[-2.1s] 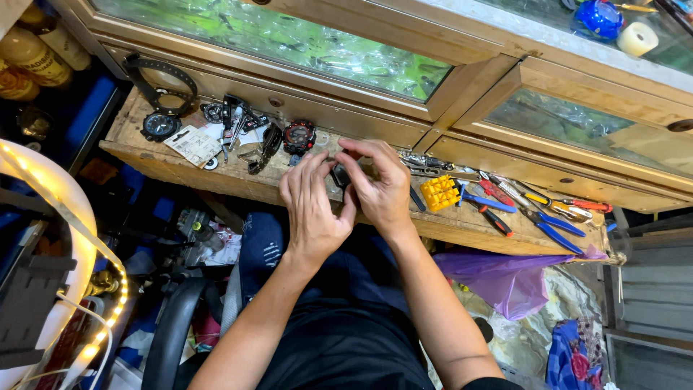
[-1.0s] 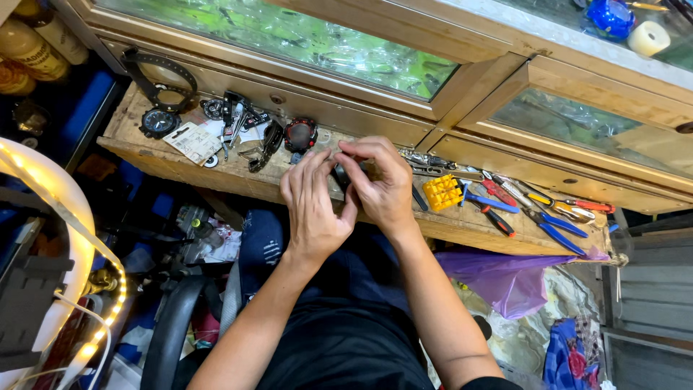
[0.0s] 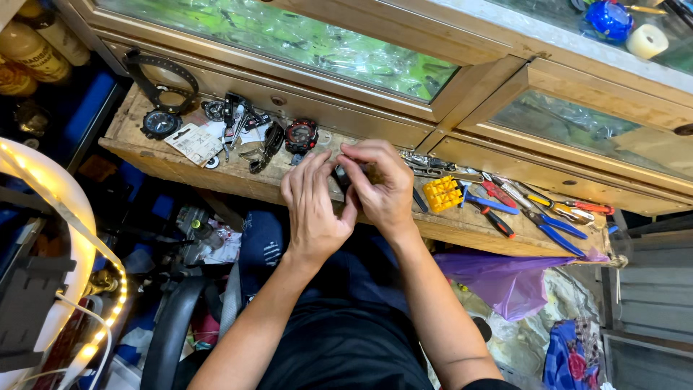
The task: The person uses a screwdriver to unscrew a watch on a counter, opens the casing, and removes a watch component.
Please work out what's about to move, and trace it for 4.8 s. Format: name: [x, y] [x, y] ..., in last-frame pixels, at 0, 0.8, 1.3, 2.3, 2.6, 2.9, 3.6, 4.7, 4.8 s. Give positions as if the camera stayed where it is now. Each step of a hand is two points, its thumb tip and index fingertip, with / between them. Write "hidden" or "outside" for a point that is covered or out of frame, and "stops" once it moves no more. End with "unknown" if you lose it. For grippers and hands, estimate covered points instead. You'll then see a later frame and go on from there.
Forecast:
right hand: [340, 158]/[343, 148] [346, 154]/[344, 143] [346, 157]/[347, 144] [342, 159]/[351, 146] [348, 155]/[347, 143] [347, 155]/[348, 137] [341, 159]/[346, 145] [347, 156]/[347, 136] [349, 155]/[348, 131]

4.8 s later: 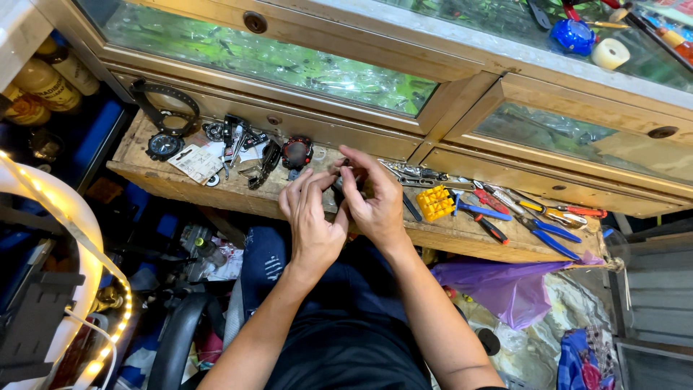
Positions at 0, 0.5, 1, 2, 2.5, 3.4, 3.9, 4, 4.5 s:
small metal screwdriver: hidden [348, 167] [348, 163] [346, 168] [361, 174] [361, 177] [360, 178] hidden hidden
right hand: [341, 169]/[339, 147] [343, 169]/[343, 151] [347, 169]/[345, 147] [347, 169]/[345, 150] [360, 179]/[361, 163] [361, 182]/[362, 168] [361, 184]/[363, 169] [360, 186]/[360, 173] [354, 186]/[357, 173]

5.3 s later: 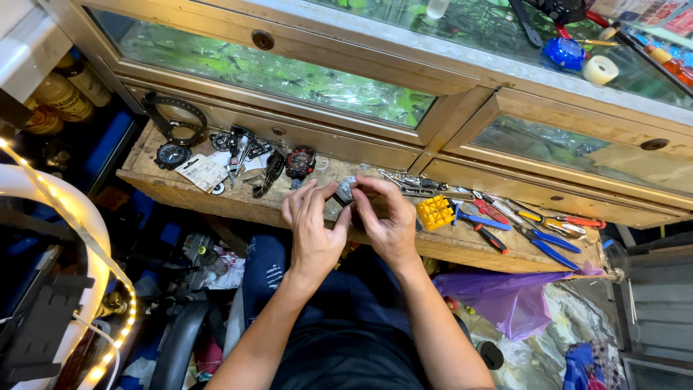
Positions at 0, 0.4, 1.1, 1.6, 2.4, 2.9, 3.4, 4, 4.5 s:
small metal screwdriver: hidden [359, 190] [363, 188] [375, 184] [383, 180] [388, 180] [383, 177] stops
right hand: [352, 193]/[356, 179] [362, 193]/[360, 182] [363, 192]/[362, 176] [383, 184]/[378, 171] [377, 182]/[379, 166] [380, 180]/[386, 165] stops

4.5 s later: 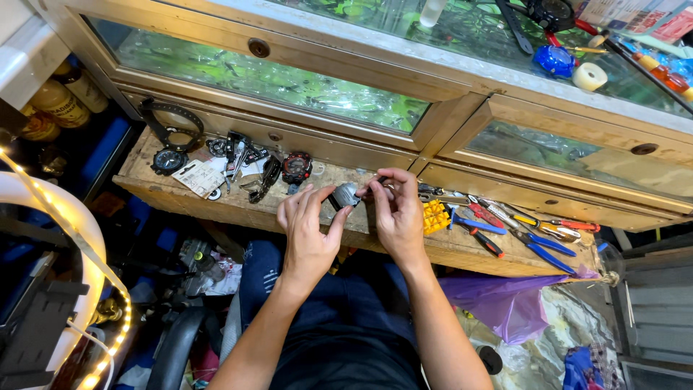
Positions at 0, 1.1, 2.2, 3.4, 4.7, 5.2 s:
small metal screwdriver: [376, 184] [368, 186] [368, 188] [377, 181] [364, 175] [363, 174]
right hand: [376, 185]/[381, 171] [363, 187]/[365, 177] [369, 187]/[372, 172] [380, 185]/[386, 169] [367, 171]/[370, 153] [366, 172]/[367, 157]

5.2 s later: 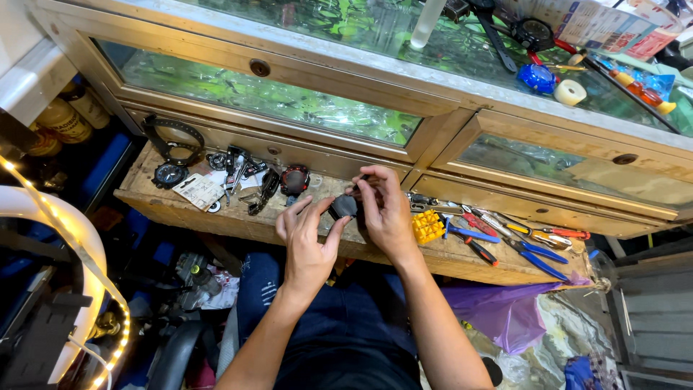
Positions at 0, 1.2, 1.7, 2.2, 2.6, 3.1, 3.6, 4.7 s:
black wristwatch: [342, 208] [342, 208] [343, 207] [343, 206] [342, 205] [350, 198] [357, 205] [341, 207]
small metal screwdriver: [358, 184] [361, 187] [373, 194] [376, 194] [376, 192] [384, 197] hidden hidden
metal watch case back: [344, 206] [344, 206] [345, 204] [346, 204] [343, 203] [355, 193] [371, 195] [367, 210]
left hand: [349, 219]/[333, 202] [348, 219]/[332, 202] [347, 216]/[333, 199] [348, 216]/[335, 197] [347, 214]/[332, 196] [358, 208]/[340, 188] [367, 214]/[360, 190] [344, 221]/[335, 190]
right hand: [362, 183]/[363, 168] [347, 184]/[349, 174] [351, 182]/[357, 171] [354, 181]/[357, 168] [361, 178]/[361, 165] [414, 184]/[406, 178] [359, 205]/[383, 182] [360, 224]/[370, 191]

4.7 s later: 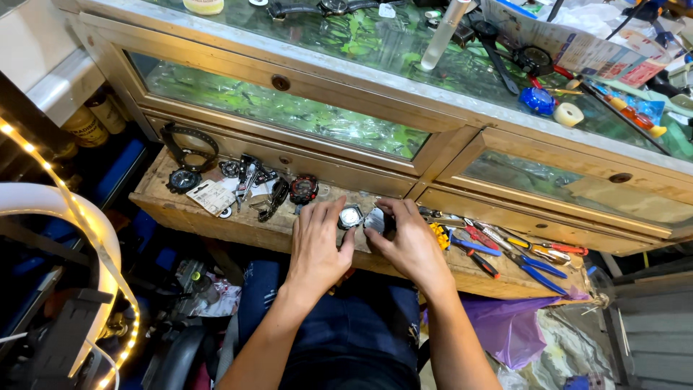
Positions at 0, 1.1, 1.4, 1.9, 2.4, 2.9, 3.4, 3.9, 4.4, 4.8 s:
black wristwatch: [350, 217] [346, 215] [350, 210] [350, 209] [347, 199] [346, 204] [348, 209] stops
left hand: [352, 231]/[345, 201] [345, 228]/[346, 202] [352, 222]/[355, 194] [356, 217]/[358, 197] [350, 211]/[344, 184] [348, 216]/[346, 184] [345, 210]/[345, 184] [348, 205]/[349, 191] [348, 220]/[357, 194] [351, 223]/[357, 192]
right hand: [368, 234]/[378, 203] [360, 216]/[363, 197] [359, 203]/[358, 197] [361, 202]/[363, 191] [354, 199]/[358, 197] [352, 202]/[357, 201] [354, 210]/[360, 204] [355, 211]/[361, 207] [360, 206]/[364, 202] [361, 205]/[366, 202]

